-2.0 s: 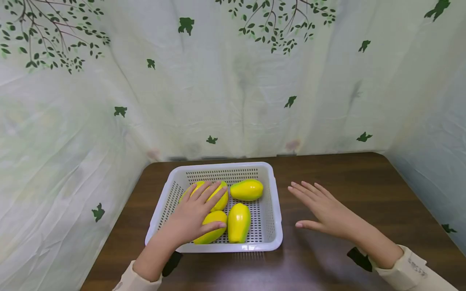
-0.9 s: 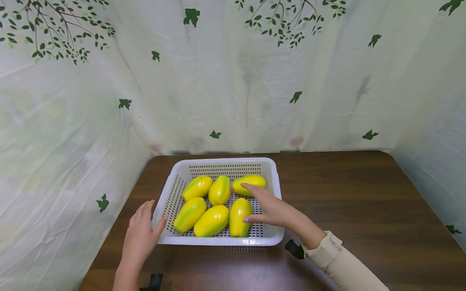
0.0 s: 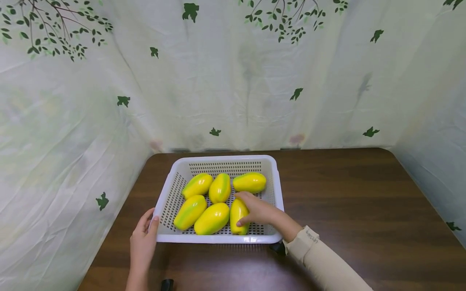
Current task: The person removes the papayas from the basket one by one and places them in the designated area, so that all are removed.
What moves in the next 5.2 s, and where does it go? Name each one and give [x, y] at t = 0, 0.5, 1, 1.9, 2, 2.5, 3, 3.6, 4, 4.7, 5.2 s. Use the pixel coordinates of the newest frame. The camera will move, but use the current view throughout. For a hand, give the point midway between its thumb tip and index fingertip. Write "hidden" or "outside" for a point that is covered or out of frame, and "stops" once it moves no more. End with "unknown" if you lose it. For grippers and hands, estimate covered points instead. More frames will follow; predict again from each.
yellow papaya: [240, 216] [240, 215] [240, 209] [282, 184] [287, 182] [299, 187] [297, 188] [297, 187] [302, 189] stops
right hand: [229, 208] [230, 211] [231, 206] [279, 182] [285, 179] [294, 182] [292, 182] [292, 180] [293, 174] [280, 166] [255, 162]

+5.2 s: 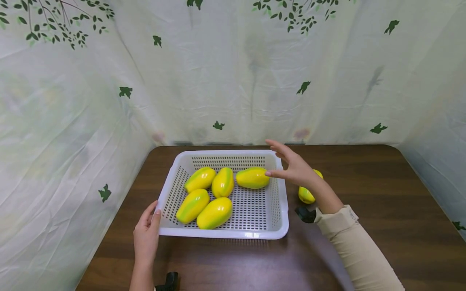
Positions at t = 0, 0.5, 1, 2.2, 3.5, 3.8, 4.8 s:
yellow papaya: [253, 178] [253, 178] [253, 178] [246, 181] [255, 162] [271, 160] [328, 176]
right hand: [260, 157] [244, 157] [240, 165] [239, 178] [250, 161] [265, 160] [326, 175]

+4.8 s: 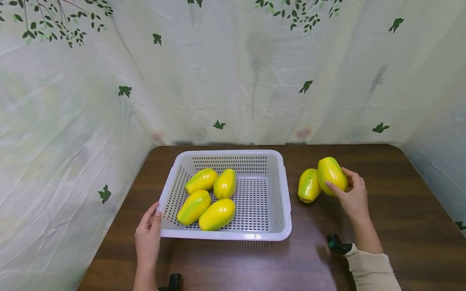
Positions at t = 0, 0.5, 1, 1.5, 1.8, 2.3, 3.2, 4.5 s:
right hand: [329, 175] [331, 180] [328, 181] [328, 173] [321, 163] [285, 150] [221, 178] [214, 213]

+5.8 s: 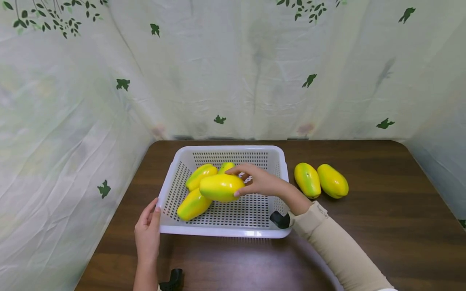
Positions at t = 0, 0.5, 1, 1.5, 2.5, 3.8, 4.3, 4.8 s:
yellow papaya: [221, 188] [245, 167] [290, 152] [333, 158] [358, 183] stops
right hand: [223, 184] [249, 167] [294, 154] [335, 161] [358, 183] [358, 173] [340, 159] [298, 150]

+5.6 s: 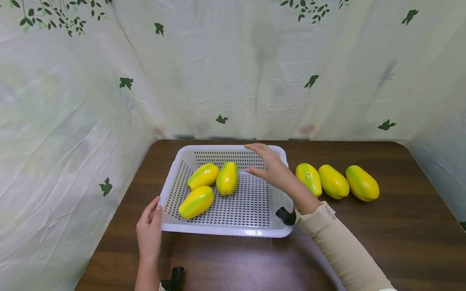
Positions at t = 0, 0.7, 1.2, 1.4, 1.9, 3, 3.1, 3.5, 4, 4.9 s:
yellow papaya: [226, 179] [226, 179] [226, 179] [226, 179] [226, 179] [230, 173] [231, 172] [238, 165] [257, 164] [303, 188]
right hand: [239, 158] [223, 169] [218, 175] [218, 176] [218, 177] [223, 171] [225, 170] [234, 164] [255, 164] [302, 189]

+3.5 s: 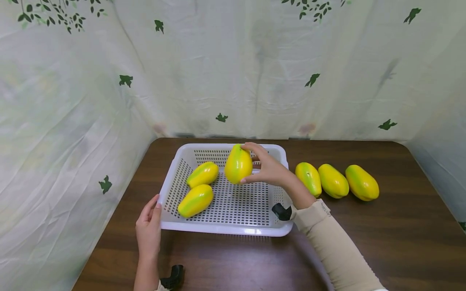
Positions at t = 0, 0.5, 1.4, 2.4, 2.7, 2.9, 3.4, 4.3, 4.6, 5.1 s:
yellow papaya: [238, 164] [257, 163] [302, 187] [308, 217] [309, 215] [306, 214] [302, 213] stops
right hand: [233, 163] [255, 163] [302, 188] [304, 215] [304, 213] [304, 213] [307, 205] [285, 179] [268, 171] [234, 168]

